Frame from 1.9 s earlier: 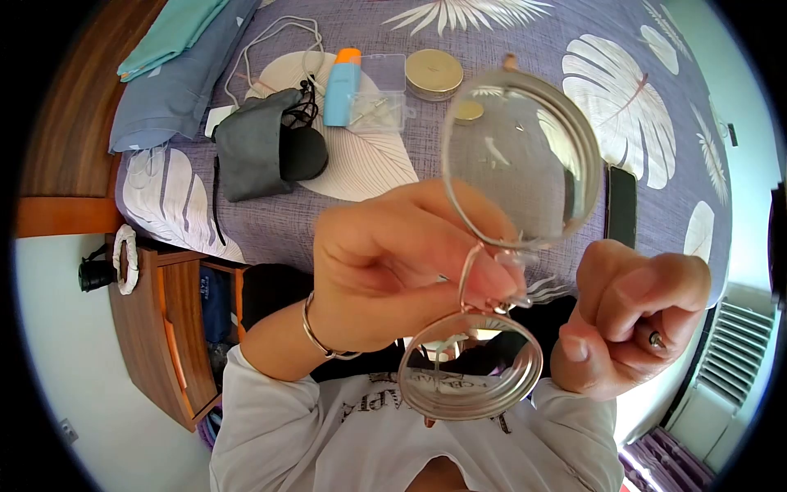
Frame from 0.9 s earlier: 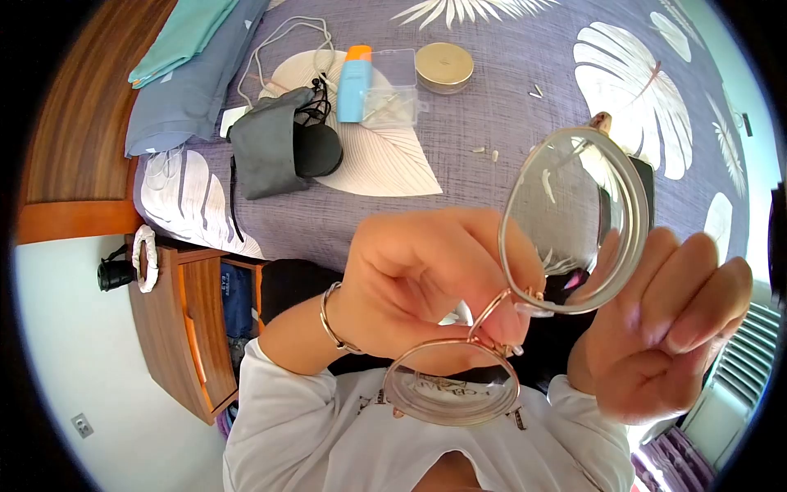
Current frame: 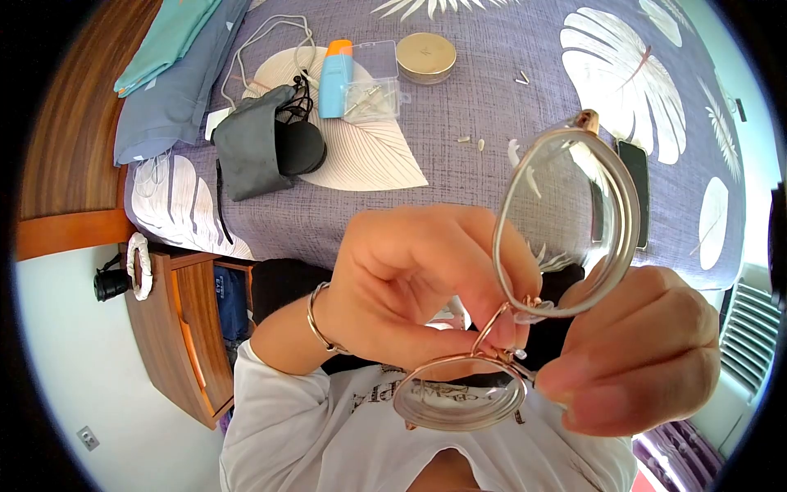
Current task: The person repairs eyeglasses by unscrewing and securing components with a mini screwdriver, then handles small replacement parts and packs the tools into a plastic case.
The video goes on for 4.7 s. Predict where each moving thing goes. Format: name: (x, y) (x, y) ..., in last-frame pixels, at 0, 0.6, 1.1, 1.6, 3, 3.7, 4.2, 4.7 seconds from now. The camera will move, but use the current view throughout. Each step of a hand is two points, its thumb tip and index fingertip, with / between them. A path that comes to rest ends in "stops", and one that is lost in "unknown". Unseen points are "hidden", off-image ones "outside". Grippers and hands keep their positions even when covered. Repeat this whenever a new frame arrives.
round rose-gold eyeglasses: (488, 327) (486, 322) (484, 307) (485, 301) (502, 298) (494, 286) (497, 287) (488, 272)
mini silver screwdriver: (550, 389) (551, 386) (556, 370) (555, 370) (563, 352) (583, 339) (562, 325) (554, 310)
left hand: (485, 364)/(488, 321) (490, 363)/(491, 320) (490, 362)/(491, 310) (490, 360)/(490, 304) (501, 338)/(498, 306) (504, 355)/(478, 292) (501, 364)/(489, 293) (494, 338)/(476, 276)
right hand: (536, 395)/(564, 418) (537, 402)/(569, 421) (536, 394)/(570, 402) (536, 394)/(572, 397) (527, 386)/(578, 361) (522, 366)/(579, 335) (535, 362)/(563, 329) (546, 353)/(561, 302)

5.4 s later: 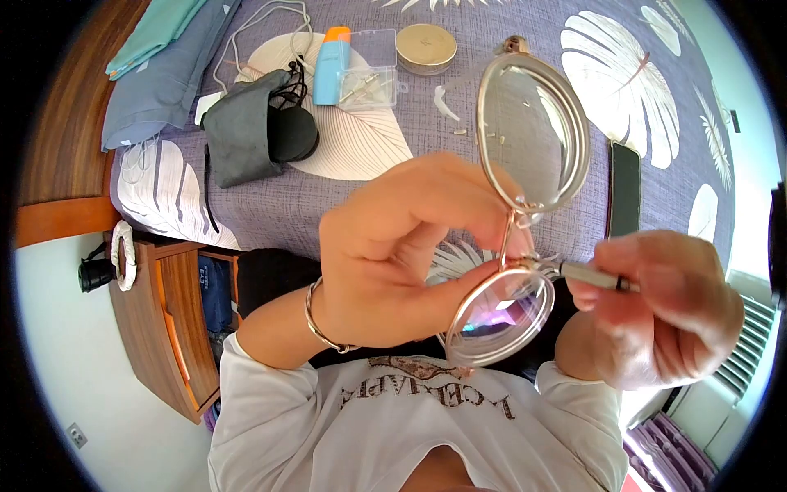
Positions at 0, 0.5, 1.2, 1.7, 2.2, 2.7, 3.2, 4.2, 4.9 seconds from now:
round rose-gold eyeglasses: (507, 240) (507, 226) (506, 220) (512, 236) (516, 241) (499, 208) (501, 224) (502, 235) (504, 228)
mini silver screwdriver: (588, 276) (577, 250) (574, 246) (579, 262) (576, 283) (582, 239) (575, 239) (567, 243) (564, 243)
left hand: (515, 298)/(496, 250) (508, 269)/(497, 228) (510, 277)/(495, 220) (503, 284)/(504, 232) (507, 281)/(505, 240) (491, 250)/(483, 208) (484, 240)/(476, 209) (500, 253)/(480, 219) (497, 252)/(481, 216)
right hand: (572, 319)/(620, 284) (555, 297)/(608, 249) (555, 278)/(618, 250) (556, 302)/(622, 266) (574, 310)/(614, 286) (589, 257)/(608, 248) (571, 258)/(596, 241) (569, 267)/(593, 244) (570, 281)/(586, 249)

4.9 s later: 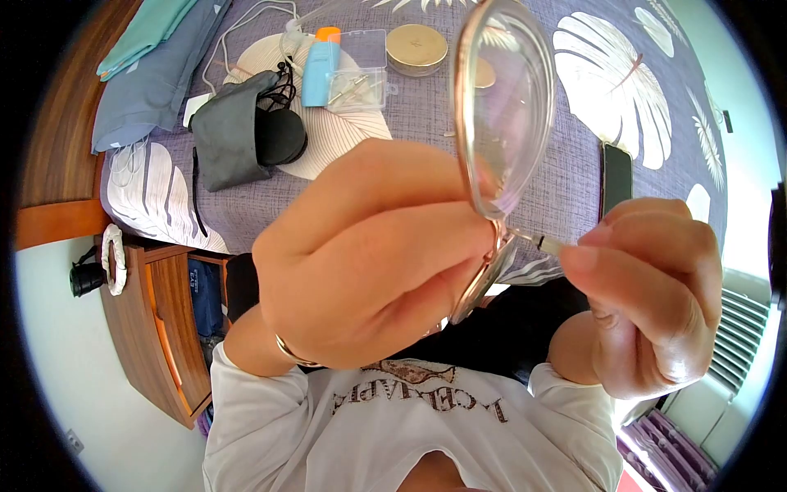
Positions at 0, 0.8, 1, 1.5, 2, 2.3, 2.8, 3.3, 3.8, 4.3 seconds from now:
round rose-gold eyeglasses: (497, 237) (506, 249) (516, 262) (501, 237) (414, 87) (304, 43) (401, 105) (498, 269) (509, 296) (512, 309)
mini silver screwdriver: (557, 248) (566, 258) (568, 269) (567, 263) (477, 199) (477, 199) (566, 171) (603, 301) (583, 323) (582, 316)
left hand: (489, 262)/(473, 226) (494, 267)/(476, 239) (488, 268)/(486, 256) (488, 260)/(483, 235) (443, 139)/(427, 107) (347, 80)/(319, 47) (420, 148)/(396, 123) (509, 307)/(464, 270) (496, 340)/(473, 305) (497, 329)/(480, 303)
right hand: (565, 292)/(582, 261) (546, 292)/(599, 251) (552, 287)/(601, 264) (528, 339)/(585, 252) (657, 92)/(631, 59) (498, 183)/(499, 166) (562, 189)/(563, 164) (579, 307)/(613, 292) (541, 335)/(588, 328) (540, 328)/(590, 321)

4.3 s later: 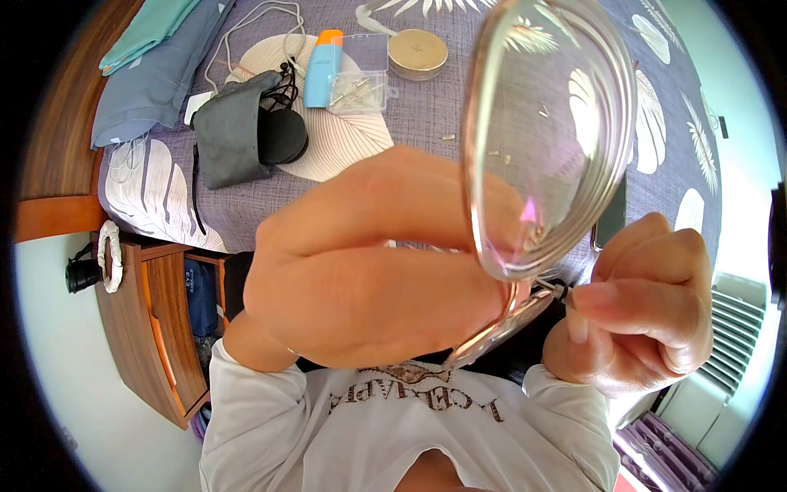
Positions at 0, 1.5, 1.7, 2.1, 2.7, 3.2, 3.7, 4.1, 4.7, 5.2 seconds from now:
round rose-gold eyeglasses: (512, 296) (523, 282) (525, 286) (530, 281) (517, 268) (491, 284) (503, 276) (514, 290) (517, 287) (526, 275)
mini silver screwdriver: (578, 298) (583, 288) (583, 291) (584, 289) (576, 285) (675, 273) (620, 310) (624, 315) (587, 313) (580, 300)
left hand: (497, 317)/(481, 290) (495, 299)/(503, 286) (502, 303)/(509, 288) (507, 298)/(503, 292) (511, 286)/(500, 272) (509, 369)/(469, 283) (513, 320)/(474, 281) (506, 329)/(485, 289) (504, 323)/(498, 290) (507, 309)/(500, 285)
right hand: (539, 313)/(585, 303) (554, 327)/(595, 275) (552, 342)/(596, 276) (542, 338)/(592, 273) (560, 329)/(593, 298) (638, 338)/(659, 335) (564, 326)/(607, 331) (553, 333)/(619, 335) (548, 342)/(615, 349) (547, 319)/(606, 333)

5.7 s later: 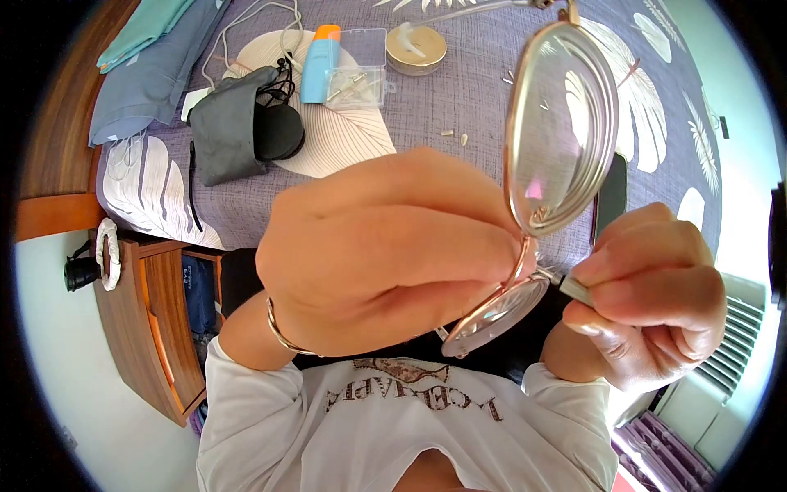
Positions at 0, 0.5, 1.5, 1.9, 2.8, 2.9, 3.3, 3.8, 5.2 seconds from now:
round rose-gold eyeglasses: (520, 260) (522, 247) (496, 245) (499, 242) (512, 278) (512, 275) (489, 183) (465, 124) (455, 121)
mini silver screwdriver: (579, 292) (577, 267) (661, 299) (673, 296) (604, 320) (602, 320) (564, 213) (514, 147) (555, 165)
left hand: (505, 293)/(496, 260) (506, 281)/(495, 247) (497, 299)/(487, 246) (498, 308)/(477, 256) (510, 344)/(493, 286) (509, 337)/(491, 284) (480, 227)/(476, 183) (452, 157)/(462, 132) (455, 153)/(461, 132)
right hand: (546, 327)/(607, 306) (542, 291)/(598, 258) (680, 296)/(665, 308) (629, 313)/(678, 277) (563, 352)/(613, 340) (556, 348)/(607, 337) (536, 249)/(577, 224) (518, 156)/(532, 142) (556, 166)/(555, 180)

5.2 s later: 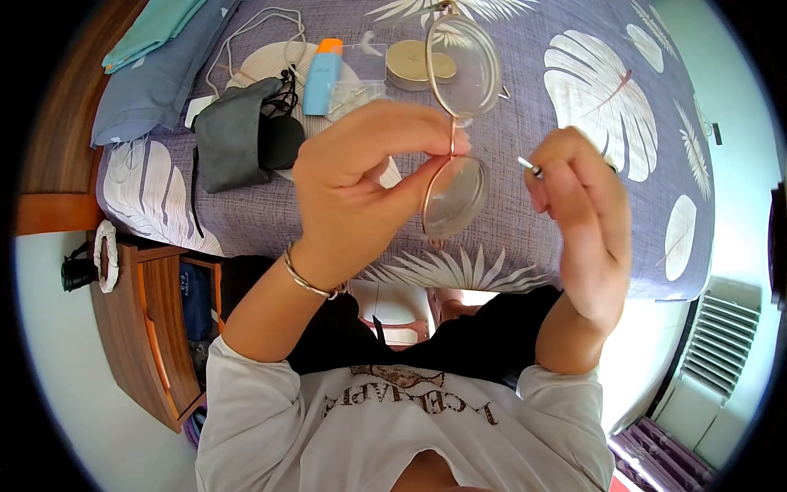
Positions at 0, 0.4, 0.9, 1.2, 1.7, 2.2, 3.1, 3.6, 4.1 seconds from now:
round rose-gold eyeglasses: (453, 137) (478, 204) (480, 200) (494, 207) (492, 222) (499, 229) (512, 280) (518, 247) (469, 147)
mini silver screwdriver: (541, 175) (582, 240) (544, 227) (526, 226) (560, 253) (551, 256) (566, 302) (558, 267) (512, 175)
left hand: (452, 165)/(458, 146) (477, 240)/(470, 214) (479, 237)/(474, 211) (486, 243)/(485, 212) (488, 268)/(480, 227) (485, 275)/(475, 229) (496, 309)/(482, 286) (486, 276)/(472, 256) (456, 180)/(463, 160)
right hand: (542, 176)/(541, 188) (576, 253)/(600, 234) (548, 236)/(564, 228) (544, 242)/(559, 231) (552, 259)/(576, 253) (539, 265)/(569, 255) (544, 318)/(574, 305) (552, 294)/(573, 265) (518, 190)/(535, 169)

